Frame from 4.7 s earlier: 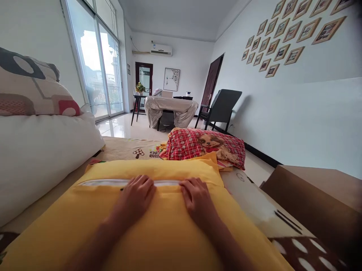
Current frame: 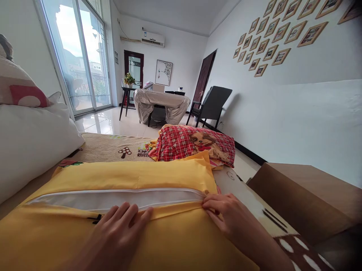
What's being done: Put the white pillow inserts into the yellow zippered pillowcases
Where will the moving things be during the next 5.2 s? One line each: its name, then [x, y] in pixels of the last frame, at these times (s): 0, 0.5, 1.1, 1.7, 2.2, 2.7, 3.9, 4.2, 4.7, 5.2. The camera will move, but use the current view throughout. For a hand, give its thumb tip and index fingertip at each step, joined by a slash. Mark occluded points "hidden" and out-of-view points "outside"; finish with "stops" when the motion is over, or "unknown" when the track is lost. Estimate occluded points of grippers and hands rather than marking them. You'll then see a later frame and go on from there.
yellow zippered pillowcase with white insert: [133, 223] [132, 222] [132, 222] [132, 223] [132, 223] [132, 222] [143, 226] [145, 225] [144, 226] [142, 226]
left hand: [129, 226]/[151, 211] [130, 225]/[151, 211] [129, 226]/[152, 210] [127, 228]/[151, 212] [127, 228]/[152, 210] [128, 228]/[151, 211] [193, 210]/[196, 213] [199, 194]/[199, 201] [200, 196]/[200, 200] [200, 198]/[197, 202]
right hand: [207, 206]/[202, 217] [210, 214]/[203, 224] [204, 194]/[202, 200] [206, 194]/[205, 202] [203, 193]/[202, 202] [206, 196]/[205, 204] [209, 198]/[208, 201] [209, 197]/[210, 203] [210, 197]/[210, 204] [206, 192]/[213, 205]

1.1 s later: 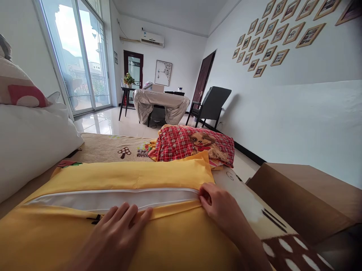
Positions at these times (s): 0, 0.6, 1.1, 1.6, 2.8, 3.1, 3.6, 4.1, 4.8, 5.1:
yellow zippered pillowcase with white insert: [132, 223] [132, 223] [132, 223] [132, 222] [143, 227] stops
left hand: [129, 227]/[151, 210] [127, 228]/[150, 212] [126, 228]/[151, 210] [127, 229]/[151, 211] [192, 211]/[196, 213] [199, 194]/[199, 201] [200, 196]/[199, 200] [200, 198]/[197, 202] [200, 194]/[197, 196] [200, 195]/[199, 197]
right hand: [204, 195]/[201, 200] [206, 194]/[205, 202] [202, 194]/[202, 202] [206, 197]/[204, 204] [209, 198]/[207, 201] [209, 197]/[209, 203] [210, 197]/[210, 204] [206, 192]/[212, 205] [209, 196]/[205, 198] [208, 199]/[207, 201]

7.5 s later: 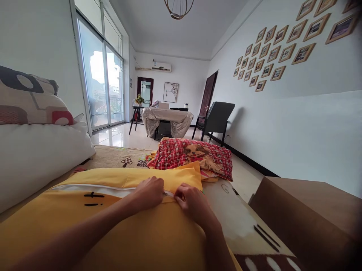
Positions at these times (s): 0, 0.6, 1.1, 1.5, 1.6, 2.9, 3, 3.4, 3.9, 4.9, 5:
yellow zippered pillowcase with white insert: [129, 220] [129, 222] [130, 223] [126, 221] [125, 220] [119, 212] stops
left hand: [160, 190]/[159, 194] [156, 190]/[155, 194] [141, 189]/[137, 195] [129, 191]/[126, 198] [128, 191]/[127, 198] [102, 211]/[124, 201] [102, 211]/[124, 200] [101, 210]/[121, 202] [101, 210]/[120, 203] [102, 211]/[119, 204] [103, 210]/[119, 205]
right hand: [177, 197]/[175, 201] [169, 195]/[167, 200] [170, 199]/[168, 200] [169, 199]/[165, 201] [169, 199]/[163, 201] [139, 195]/[138, 200] [138, 195]/[139, 202] [142, 199]/[140, 204] [141, 200]/[139, 205] [133, 199]/[129, 204] [131, 199]/[127, 204]

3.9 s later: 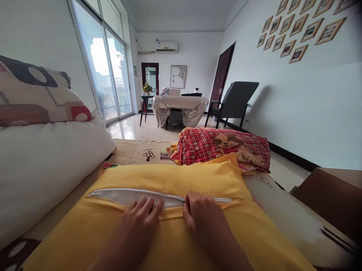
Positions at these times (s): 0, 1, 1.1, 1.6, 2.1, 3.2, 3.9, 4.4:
yellow zippered pillowcase with white insert: [167, 218] [167, 218] [168, 218] [168, 219] [168, 220] [159, 186] [171, 193] [170, 194]
left hand: [148, 217]/[163, 205] [149, 217]/[163, 207] [149, 216]/[162, 209] [152, 208]/[157, 215] [149, 203]/[157, 207] [170, 234]/[175, 222] [163, 209]/[167, 215] [169, 217]/[175, 216]
right hand: [190, 204]/[187, 210] [180, 204]/[177, 210] [178, 203]/[175, 209] [178, 202]/[177, 211] [179, 204]/[176, 213] [190, 215]/[182, 219] [182, 211]/[182, 218] [183, 216]/[185, 226]

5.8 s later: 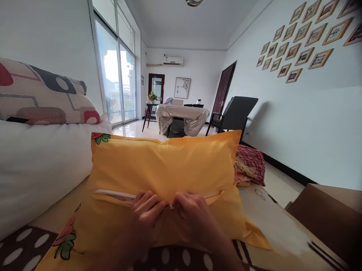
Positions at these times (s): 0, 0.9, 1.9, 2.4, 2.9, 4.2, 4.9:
yellow zippered pillowcase with white insert: [164, 192] [166, 198] [167, 196] [172, 197] [170, 197] [171, 195] [173, 196]
left hand: [164, 206]/[170, 210] [148, 221]/[153, 220] [138, 226]/[146, 227] [137, 236]/[141, 240] [124, 230]/[135, 224] [87, 209]/[87, 221] [77, 216]/[65, 237]
right hand: [178, 209]/[176, 211] [183, 232]/[180, 232] [160, 214]/[154, 225] [159, 226]/[154, 235] [161, 221]/[158, 227] [159, 223]/[155, 230] [160, 223]/[156, 232]

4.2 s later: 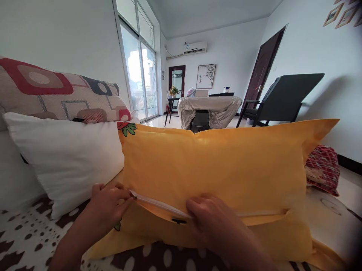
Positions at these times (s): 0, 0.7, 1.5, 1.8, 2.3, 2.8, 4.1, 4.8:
left hand: [133, 194]/[132, 204] [125, 199]/[119, 214] [122, 211]/[122, 225] [131, 215]/[125, 232] [120, 227]/[103, 249] [124, 222]/[112, 242] [137, 199]/[139, 208] [136, 201]/[134, 211]
right hand: [199, 218]/[196, 224] [199, 218]/[197, 227] [203, 227]/[195, 236] [204, 230]/[195, 239] [202, 234]/[188, 238] [137, 215]/[136, 219] [149, 201]/[147, 211] [148, 199]/[148, 209]

